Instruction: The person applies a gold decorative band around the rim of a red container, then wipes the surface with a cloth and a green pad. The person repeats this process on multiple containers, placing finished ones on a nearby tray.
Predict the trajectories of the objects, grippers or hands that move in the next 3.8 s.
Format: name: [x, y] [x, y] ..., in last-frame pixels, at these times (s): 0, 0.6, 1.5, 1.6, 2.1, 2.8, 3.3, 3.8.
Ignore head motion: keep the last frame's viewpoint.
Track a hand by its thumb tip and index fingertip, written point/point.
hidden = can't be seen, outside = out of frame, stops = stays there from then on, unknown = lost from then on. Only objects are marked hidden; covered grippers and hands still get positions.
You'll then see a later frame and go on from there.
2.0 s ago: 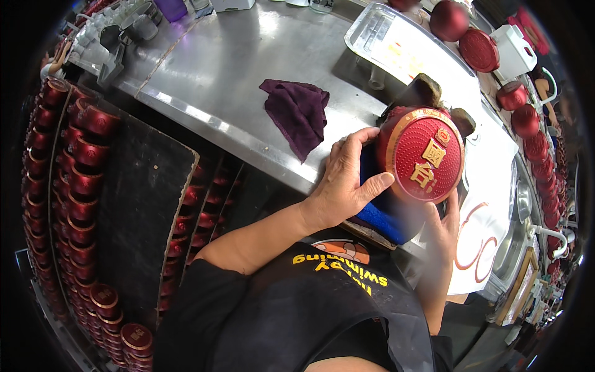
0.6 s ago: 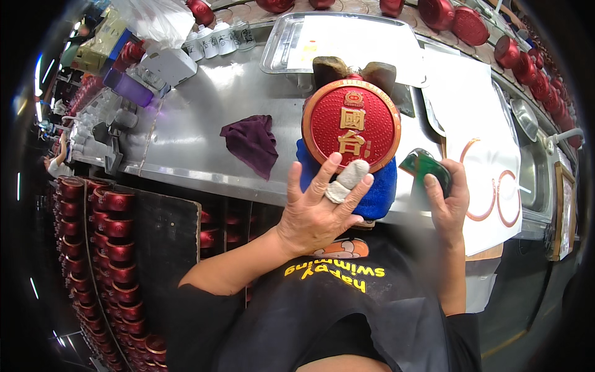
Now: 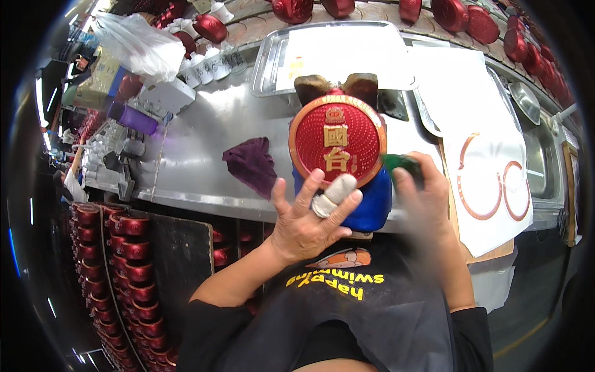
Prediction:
green scraper pad: [402, 168] [388, 167] [371, 180] [377, 164] [376, 98] [396, 91] [411, 166] [369, 204]
left hand: [353, 227]/[355, 190] [346, 126]/[346, 83] [299, 127]/[288, 93] [294, 129]/[287, 97] [291, 139]/[283, 108] [304, 172]/[290, 136] [301, 170]/[291, 133] [301, 168]/[293, 132]
right hand: [400, 172]/[405, 159] [386, 170]/[389, 156] [369, 183]/[372, 174] [377, 167]/[385, 153] [377, 88]/[378, 76] [385, 86]/[389, 79] [400, 165]/[403, 154] [378, 203]/[373, 200]

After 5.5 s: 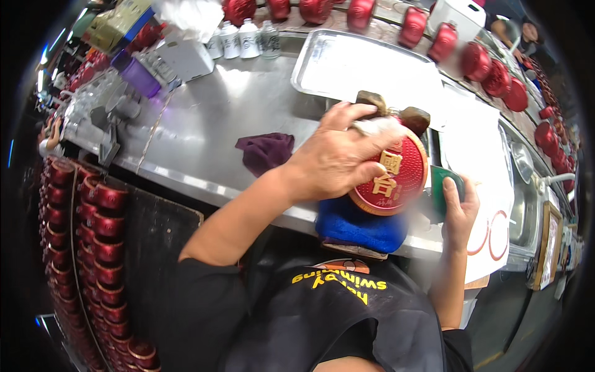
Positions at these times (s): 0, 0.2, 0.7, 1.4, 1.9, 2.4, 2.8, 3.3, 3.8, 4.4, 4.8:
purple cloth: [266, 152] [269, 155] [394, 130] [360, 195] [415, 144] [372, 162] [371, 164] [371, 184] [363, 167] [382, 169] [374, 137]
green scraper pad: [445, 189] [442, 197] [435, 198] [427, 202] [430, 205] [416, 205] [415, 203] [415, 201] [413, 204] [411, 205] [416, 208]
left hand: [378, 173]/[397, 134] [286, 180]/[288, 154] [380, 142]/[392, 133] [362, 223]/[379, 213] [409, 148]/[416, 140] [371, 192]/[388, 182] [378, 191]/[386, 179] [375, 214]/[381, 204] [371, 195]/[381, 180] [387, 193]/[399, 178] [377, 159]/[388, 147]
right hand: [446, 180]/[443, 176] [445, 189]/[444, 182] [435, 197]/[434, 190] [426, 200]/[425, 195] [430, 201]/[429, 197] [416, 203]/[415, 198] [414, 201]/[413, 198] [415, 200]/[414, 194] [413, 199]/[411, 197] [410, 201]/[410, 198] [416, 205]/[416, 200]

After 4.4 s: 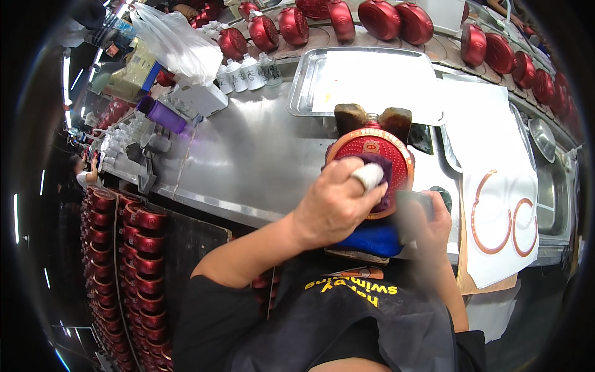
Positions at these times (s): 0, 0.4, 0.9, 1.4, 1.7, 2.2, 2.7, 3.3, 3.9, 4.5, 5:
round red bottle: [371, 171] [371, 171] [369, 174] [371, 190] [231, 270] [201, 367] hidden hidden hidden hidden hidden
round red bottle: hidden hidden hidden hidden hidden hidden [391, 16] [356, 164] [366, 171] stops
purple cloth: [377, 175] [367, 144] [277, 162] stops
green scraper pad: [414, 206] [418, 210] hidden hidden hidden hidden hidden [428, 122] hidden hidden hidden
left hand: [374, 197]/[385, 181] [362, 165]/[370, 152] [341, 125]/[354, 144] [382, 141]/[374, 134] [196, 247]/[197, 237] [184, 369]/[189, 371] [168, 340]/[160, 342] [342, 142]/[345, 133] [353, 152]/[351, 142] [349, 152]/[349, 140] [346, 150]/[349, 141]
right hand: [410, 203]/[413, 199] [416, 206]/[419, 201] [441, 40]/[437, 25] [383, 59]/[382, 42] [321, 187]/[313, 167] [311, 153]/[304, 136] outside [422, 106]/[412, 99] [406, 95]/[396, 98] [428, 84]/[437, 80] [431, 78]/[436, 80]

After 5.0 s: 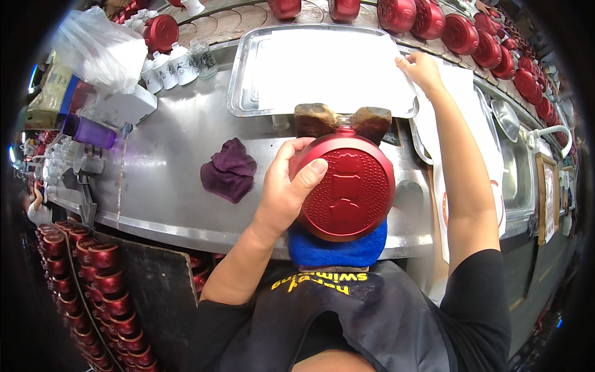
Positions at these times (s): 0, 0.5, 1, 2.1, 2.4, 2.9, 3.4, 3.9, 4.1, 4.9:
green scraper pad: hidden hidden [480, 163] hidden hidden hidden hidden hidden hidden [344, 220]
gold character decal: hidden [448, 104] [420, 181] [348, 190] [347, 189] [348, 189] [348, 191] [346, 193] [346, 193] [346, 188]
left hand: [323, 162]/[320, 143] [324, 155]/[321, 142] [323, 150]/[321, 136] [343, 206]/[293, 153] [342, 205]/[293, 153] [345, 207]/[293, 154] [344, 205]/[293, 156] [344, 157]/[316, 136] [343, 159]/[315, 133] [340, 204]/[346, 147]
right hand: [402, 60]/[407, 63] [451, 99]/[456, 99] [448, 175]/[458, 172] [354, 158]/[365, 156] [354, 159]/[364, 155] [353, 161]/[363, 156] [368, 146]/[370, 134] [367, 196]/[353, 166] [367, 197]/[355, 165] [367, 232]/[361, 230]

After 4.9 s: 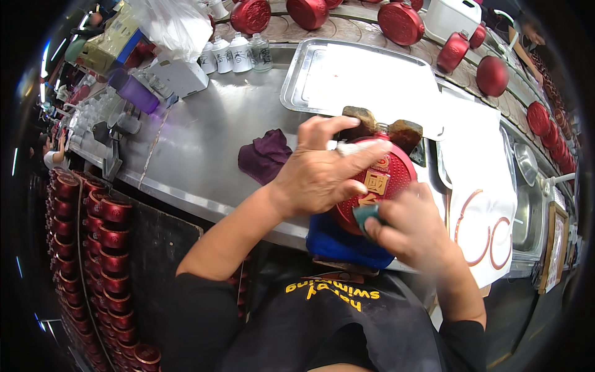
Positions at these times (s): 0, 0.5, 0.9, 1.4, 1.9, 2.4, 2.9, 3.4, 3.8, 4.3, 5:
green scraper pad: [366, 218] [360, 222] [377, 201] hidden hidden hidden hidden hidden hidden hidden hidden
gold decorative band: [457, 228] [457, 228] [457, 228] [457, 228] [463, 227] [484, 240] [518, 251] [517, 235] [513, 230] [459, 130] [508, 229]
left hand: [369, 194]/[381, 148] [344, 251]/[341, 212] [352, 236]/[321, 183] [356, 246]/[370, 229] [354, 242]/[365, 224] [454, 254]/[461, 218] [489, 239]/[482, 231] [483, 229]/[484, 229] [473, 206]/[472, 207] [451, 190]/[450, 174] [444, 196]/[440, 192]
right hand: [385, 234]/[380, 229] [367, 223]/[369, 222] [384, 201]/[380, 201] [481, 243]/[474, 228] [467, 220]/[459, 206] [478, 195]/[481, 195] [515, 202]/[516, 201] [516, 208]/[516, 205] [482, 206]/[480, 209] [456, 126]/[460, 126] [472, 176]/[476, 178]

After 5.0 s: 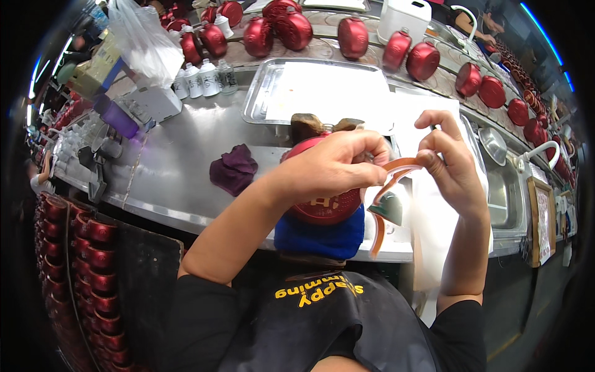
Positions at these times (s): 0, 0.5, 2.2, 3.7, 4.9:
gold decorative band: [400, 165] [340, 166] [325, 146] [314, 150] [305, 159]
left hand: [384, 178]/[382, 176] [317, 169]/[313, 170] [312, 144]/[300, 147] [286, 150]/[293, 157] [297, 161]/[299, 149]
right hand: [415, 156]/[422, 158] [364, 171]/[376, 175] [346, 172]/[342, 147] [344, 169]/[334, 139] [335, 166]/[322, 139]

